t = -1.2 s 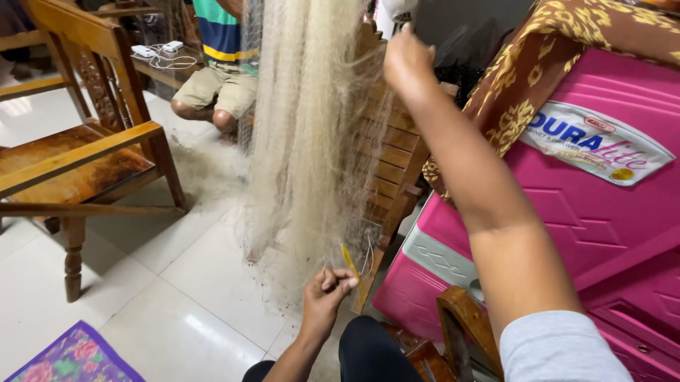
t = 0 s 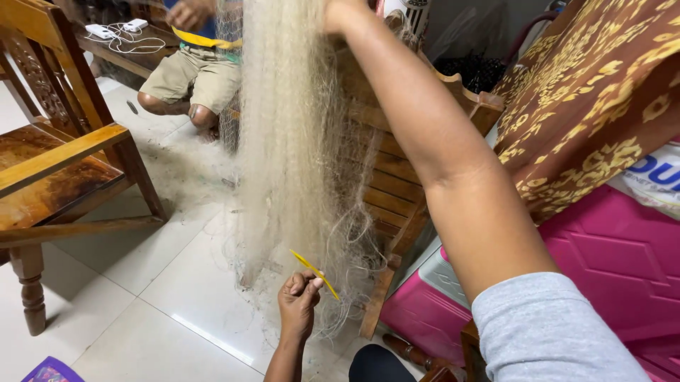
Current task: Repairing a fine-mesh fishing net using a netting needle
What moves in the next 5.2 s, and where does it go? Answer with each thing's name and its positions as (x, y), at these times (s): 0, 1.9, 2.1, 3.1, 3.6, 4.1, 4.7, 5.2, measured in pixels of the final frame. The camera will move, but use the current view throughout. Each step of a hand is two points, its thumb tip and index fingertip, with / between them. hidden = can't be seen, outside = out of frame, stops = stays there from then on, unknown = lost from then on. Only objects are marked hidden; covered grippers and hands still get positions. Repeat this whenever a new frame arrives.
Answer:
yellow netting needle: (317, 274) (276, 330) (274, 334) (275, 328) (268, 331) (257, 331) (253, 334) (243, 335)
left hand: (321, 281)/(297, 294) (279, 334)/(254, 352) (279, 338)/(255, 355) (280, 332)/(256, 345) (275, 336)/(250, 352) (264, 336)/(239, 353) (261, 340)/(237, 358) (251, 341)/(226, 361)
right hand: outside (389, 38)/(383, 27) (409, 11)/(430, 18) outside (386, 9)/(388, 2) outside/(379, 2) (396, 21)/(400, 24) outside

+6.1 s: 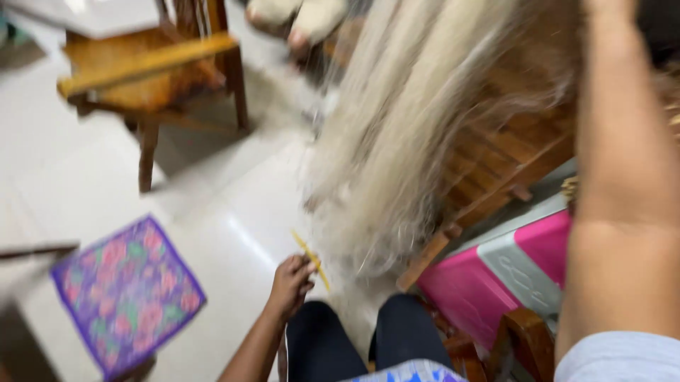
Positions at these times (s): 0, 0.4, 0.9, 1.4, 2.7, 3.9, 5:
yellow netting needle: (312, 259) (329, 270) (337, 272) (374, 299) outside outside outside
left hand: (318, 265)/(294, 272) (334, 276)/(307, 282) (341, 276)/(315, 286) (369, 290)/(340, 304) (336, 292)/(354, 295) (317, 265)/(325, 251) (331, 288)/(318, 283)

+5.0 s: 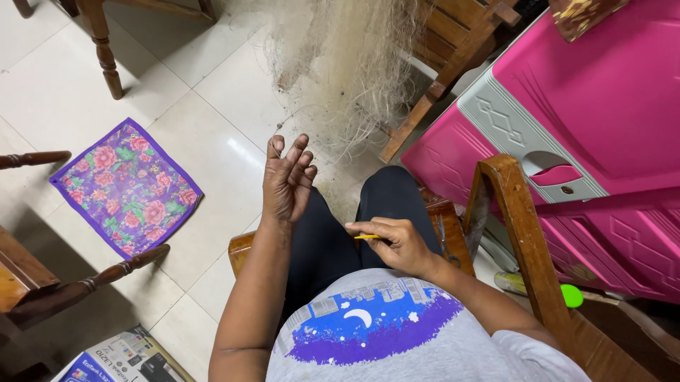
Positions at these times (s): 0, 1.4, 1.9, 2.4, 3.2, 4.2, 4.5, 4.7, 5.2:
yellow netting needle: (380, 237) (360, 237) (366, 235) (362, 238) (349, 231) (370, 168) (466, 197) (404, 185) (375, 177)
left hand: (296, 151)/(282, 147) (302, 154)/(282, 160) (303, 154)/(286, 156) (303, 156)/(307, 166) (316, 172)/(303, 169) (316, 162)/(298, 163) (304, 151)/(288, 152) (307, 152)/(292, 155) (299, 149)/(286, 150)
right hand: (361, 232)/(345, 224) (337, 238)/(322, 230) (346, 232)/(330, 225) (340, 237)/(324, 229) (340, 230)/(318, 223) (382, 166)/(378, 158) (475, 194)/(464, 196) (403, 169)/(406, 168) (366, 151)/(358, 153)

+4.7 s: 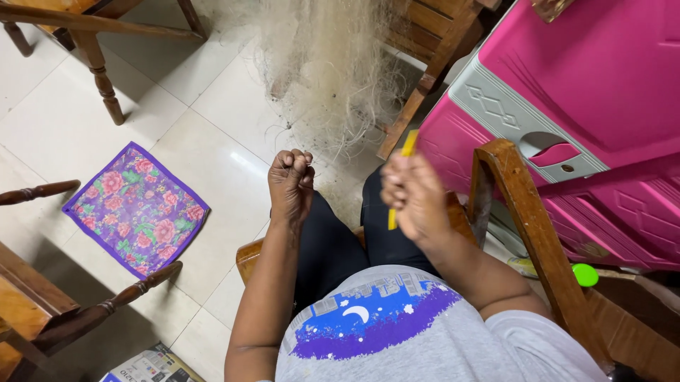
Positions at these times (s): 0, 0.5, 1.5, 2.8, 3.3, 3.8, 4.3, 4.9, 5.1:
yellow netting needle: (401, 180) (373, 175) (335, 155) (336, 156) (338, 149) (331, 149) (325, 149) (456, 197) (423, 193)
left hand: (304, 158)/(289, 162) (296, 156)/(283, 158) (297, 167)/(284, 169) (305, 169)/(292, 172) (303, 171)/(290, 175) (291, 171)/(277, 176) (301, 171)/(286, 176) (318, 175)/(305, 181) (326, 183)/(315, 187)
right hand: (398, 165)/(400, 164) (361, 151)/(354, 154) (319, 150)/(318, 146) (326, 152)/(325, 147) (330, 146)/(329, 141) (315, 144)/(314, 141) (307, 147)/(308, 145) (458, 192)/(463, 185) (409, 194)/(404, 175)

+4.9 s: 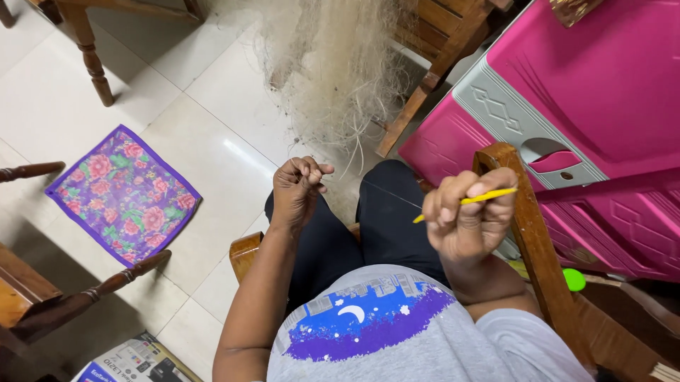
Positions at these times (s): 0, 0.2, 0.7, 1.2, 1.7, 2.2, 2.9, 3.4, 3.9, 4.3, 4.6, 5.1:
yellow netting needle: (464, 202) (427, 194) (390, 231) (378, 174) (359, 183) (393, 195) (401, 189) (398, 188) (390, 222) (374, 229) (381, 177) (416, 180)
left hand: (318, 170)/(306, 176) (327, 178)/(315, 182) (347, 193)/(335, 181) (340, 184)/(326, 179) (341, 180)/(329, 178) (325, 172)/(312, 171) (302, 167)/(290, 166) (287, 166)/(278, 163) (312, 171)/(297, 175) (334, 184)/(321, 182) (306, 166)/(304, 168) (310, 164)/(304, 165)
right hand: (467, 197)/(472, 190) (414, 195)/(409, 176) (368, 232)/(350, 218) (365, 173)/(359, 168) (350, 186)/(349, 180) (384, 200)/(379, 192) (379, 183)/(371, 181) (375, 183)/(368, 181) (359, 217)/(352, 218) (344, 231)/(336, 231) (370, 189)/(346, 174) (413, 186)/(392, 194)

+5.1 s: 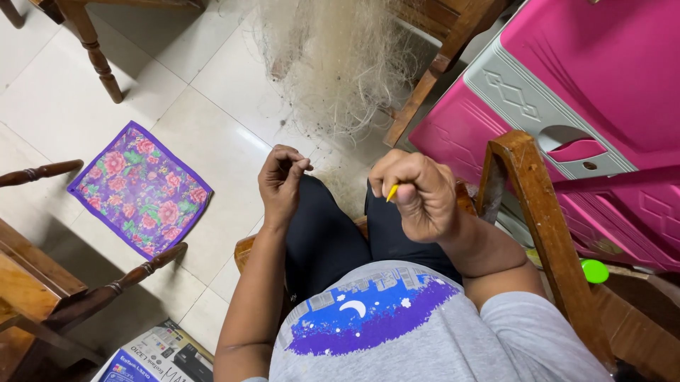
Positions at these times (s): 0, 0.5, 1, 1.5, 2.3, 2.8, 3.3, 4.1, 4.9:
yellow netting needle: (405, 180) (363, 136) (337, 142) (339, 143) (375, 185) (389, 171) (378, 191) (350, 163) (333, 172)
left hand: (304, 158)/(299, 160) (287, 152)/(287, 152) (290, 152)/(291, 153) (293, 153)/(294, 152) (302, 148)/(302, 149) (297, 146)/(297, 150) (311, 142)/(313, 145) (315, 171)/(304, 158) (329, 171)/(323, 156)
right hand: (400, 189)/(382, 194) (332, 153)/(331, 149) (312, 144)/(309, 146) (316, 141)/(313, 143) (384, 183)/(383, 179) (357, 177)/(352, 172) (345, 204)/(343, 207) (336, 161)/(326, 155) (324, 176)/(323, 164)

